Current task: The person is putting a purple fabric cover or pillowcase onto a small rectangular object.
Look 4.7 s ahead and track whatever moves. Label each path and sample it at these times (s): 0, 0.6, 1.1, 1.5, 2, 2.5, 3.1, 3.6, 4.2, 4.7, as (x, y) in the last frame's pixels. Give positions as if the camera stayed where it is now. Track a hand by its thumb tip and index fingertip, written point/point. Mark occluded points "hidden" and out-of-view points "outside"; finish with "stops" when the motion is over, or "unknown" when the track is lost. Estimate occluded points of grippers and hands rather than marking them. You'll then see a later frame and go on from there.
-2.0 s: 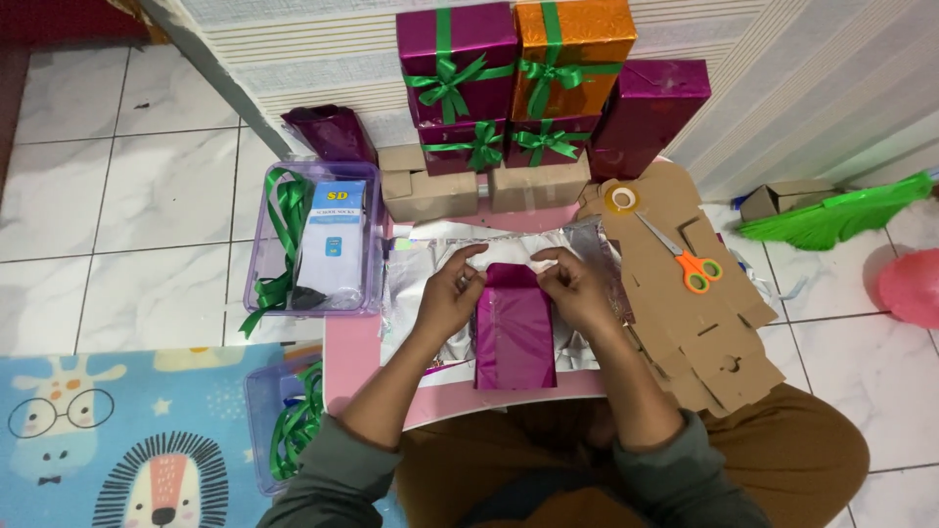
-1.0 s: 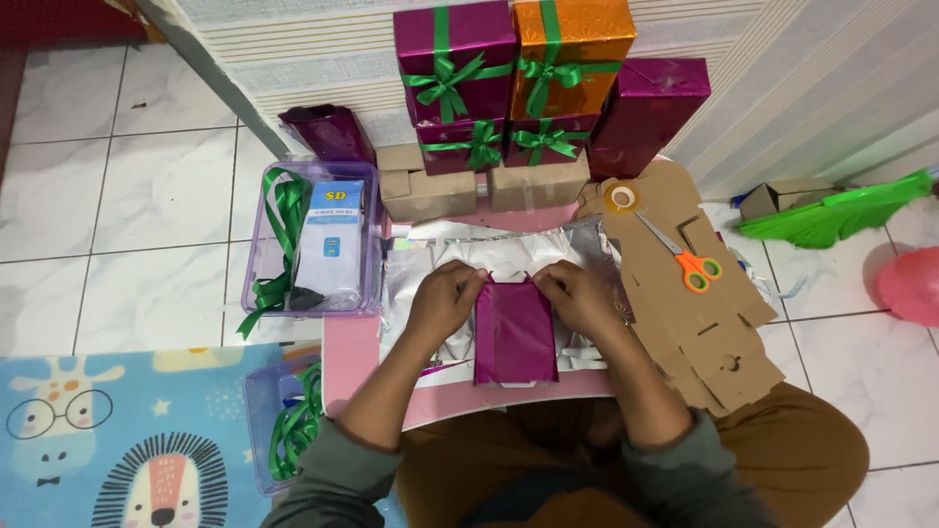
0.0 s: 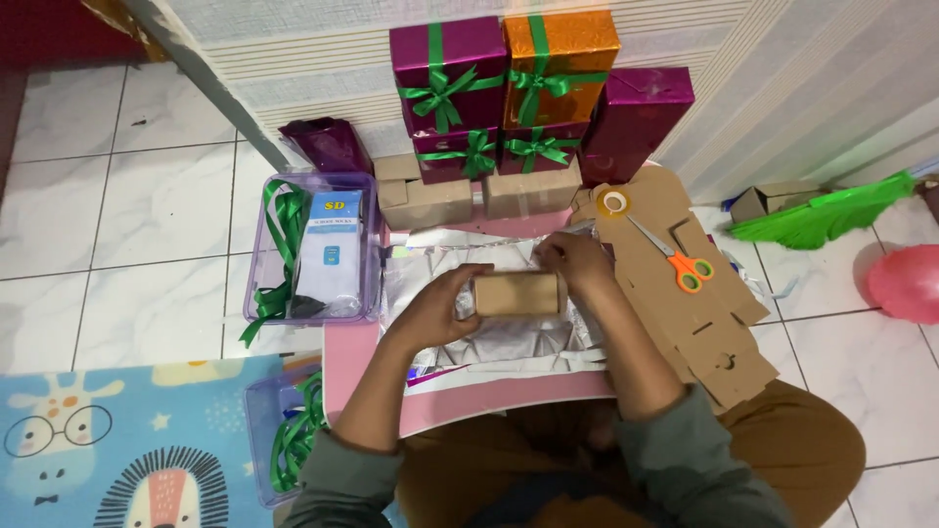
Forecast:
small cardboard box in purple foil wrap: (516, 296) (519, 282) (525, 283) (527, 281) (525, 281) (523, 278) (517, 278) (518, 271) (522, 272) (525, 277)
left hand: (475, 325)/(487, 270) (484, 311)/(472, 282) (497, 308)/(494, 279) (498, 304)/(501, 284) (494, 301)/(500, 286) (498, 302)/(500, 285) (483, 288)/(460, 249) (503, 324)/(478, 251) (487, 295)/(479, 274) (493, 300)/(493, 279)
right hand: (543, 251)/(537, 252) (549, 312)/(566, 280) (550, 308)/(557, 281) (556, 304)/(552, 279) (559, 305)/(546, 280) (556, 306)/(555, 290) (553, 323)/(565, 300) (573, 306)/(575, 291) (554, 315)/(563, 284) (555, 304)/(559, 286)

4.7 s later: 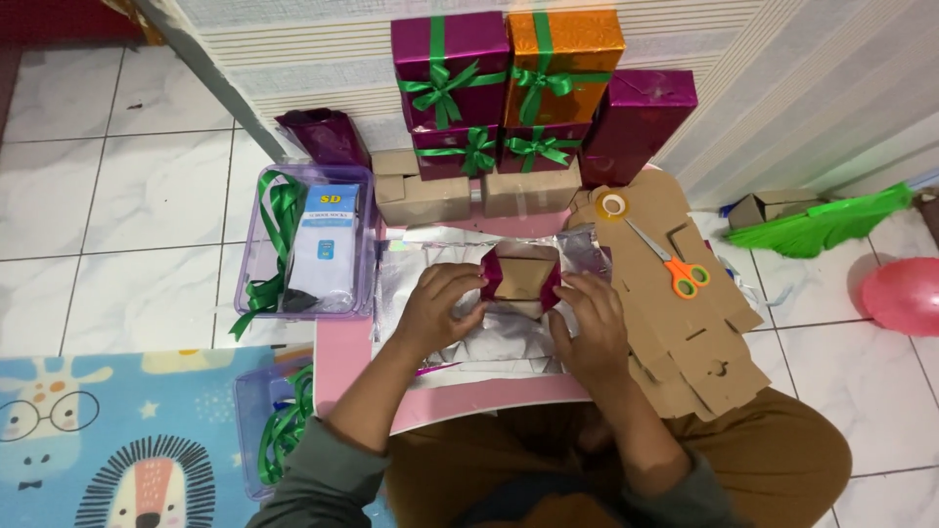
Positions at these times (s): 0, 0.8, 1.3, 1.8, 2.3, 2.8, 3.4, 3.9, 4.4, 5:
left hand: (488, 300)/(488, 279) (490, 297)/(498, 278) (494, 298)/(491, 284) (490, 291)/(488, 285) (489, 288)/(485, 275) (490, 285)/(485, 265) (491, 282)/(484, 230) (490, 279)/(500, 245) (495, 281)/(504, 259) (492, 280)/(504, 257)
right hand: (551, 307)/(555, 289) (552, 302)/(544, 281) (551, 301)/(549, 286) (552, 297)/(553, 294) (551, 290)/(557, 279) (551, 286)/(561, 271) (541, 287)/(546, 245) (545, 290)/(543, 263) (547, 283)/(544, 262) (545, 284)/(560, 258)

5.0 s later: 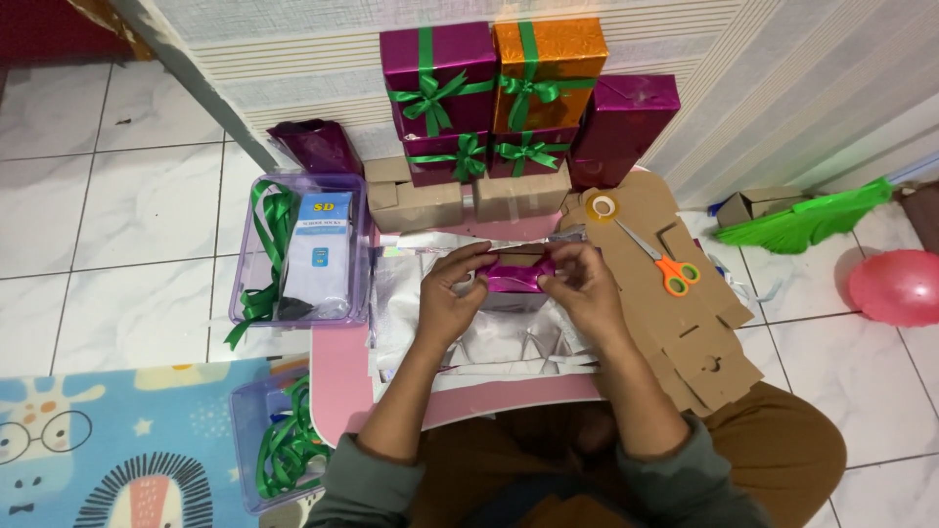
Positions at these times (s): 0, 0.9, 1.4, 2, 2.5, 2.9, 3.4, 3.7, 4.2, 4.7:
right hand: (538, 284)/(552, 258) (535, 275)/(539, 255) (540, 280)/(539, 270) (542, 276)/(540, 260) (542, 278)/(540, 269) (547, 294)/(542, 276) (550, 296)/(545, 275) (553, 298)/(550, 270) (558, 244)/(560, 229) (527, 221)/(524, 222)

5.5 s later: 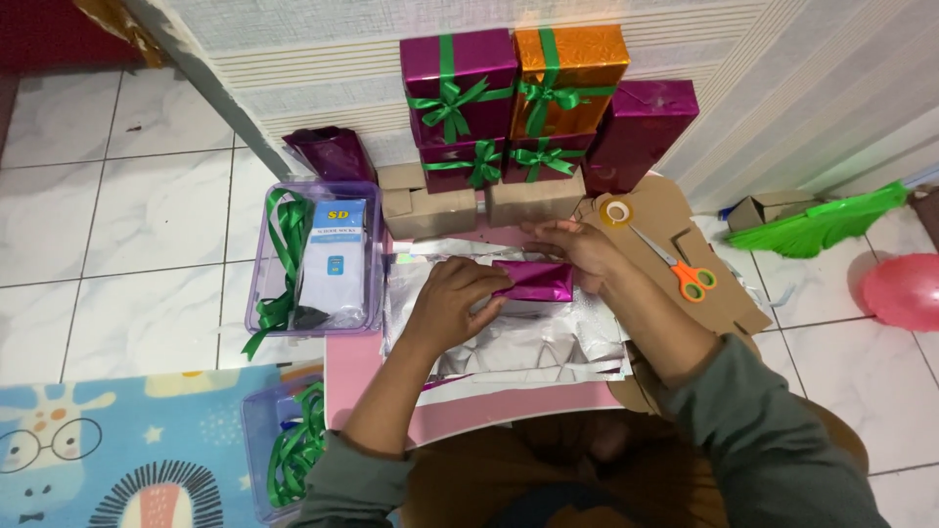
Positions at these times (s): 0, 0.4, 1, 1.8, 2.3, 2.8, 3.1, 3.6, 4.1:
left hand: (503, 296)/(510, 285) (503, 295)/(508, 286) (501, 292)/(508, 283) (502, 300)/(497, 254) (506, 298)/(506, 276) (505, 296)/(509, 286) stops
right hand: (537, 228)/(535, 230) (565, 231)/(562, 229) (543, 261)/(540, 275) (534, 284)/(537, 290) (536, 287)/(539, 294) (541, 287)/(542, 292) (538, 288)/(541, 293) (541, 283)/(544, 291) (546, 290)/(554, 294)

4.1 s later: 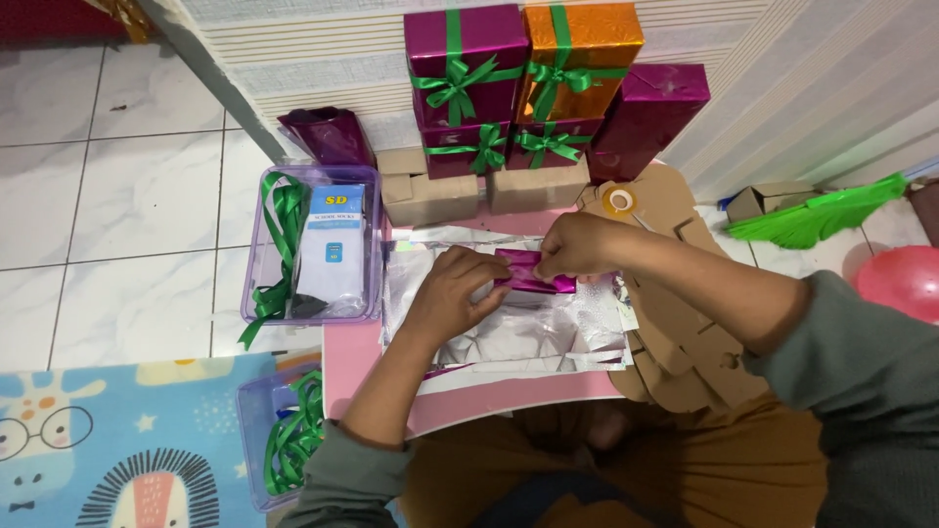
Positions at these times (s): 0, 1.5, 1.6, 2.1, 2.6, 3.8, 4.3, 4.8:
left hand: (508, 284)/(512, 276) (508, 290)/(521, 268) (510, 290)/(522, 266) (510, 293)/(522, 268) (511, 288)/(523, 268) (525, 294)/(538, 278) (530, 295)/(542, 281) (534, 297)/(540, 280)
right hand: (548, 278)/(555, 282) (579, 232)/(572, 243) (606, 206)/(597, 218) (556, 201)/(553, 205) (564, 191)/(558, 192) (578, 269)/(576, 274) (574, 274)/(574, 281) (571, 276)/(579, 282)

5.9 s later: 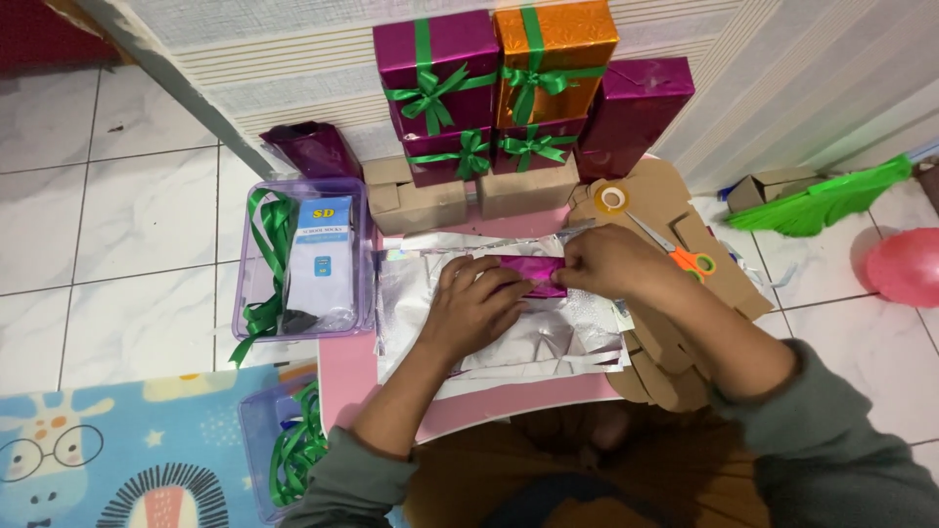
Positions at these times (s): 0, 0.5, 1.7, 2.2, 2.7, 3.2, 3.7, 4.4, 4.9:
small cardboard box in purple foil wrap: (525, 279) (527, 281) (528, 274) (533, 267) (520, 267) (515, 263) stops
left hand: (527, 300)/(531, 284) (526, 307)/(532, 287) (495, 314)/(482, 296) (493, 309)/(482, 255) (490, 287)/(480, 259) (487, 287)/(478, 260) (492, 294)/(482, 267) (484, 292)/(493, 275) (490, 292)/(491, 278)
right hand: (563, 279)/(582, 280) (546, 288)/(578, 288) (549, 332)/(584, 289) (558, 310)/(583, 275) (546, 323)/(564, 262) (543, 294)/(556, 264) (544, 283)/(550, 258) (544, 284)/(538, 263) (554, 281)/(540, 262)

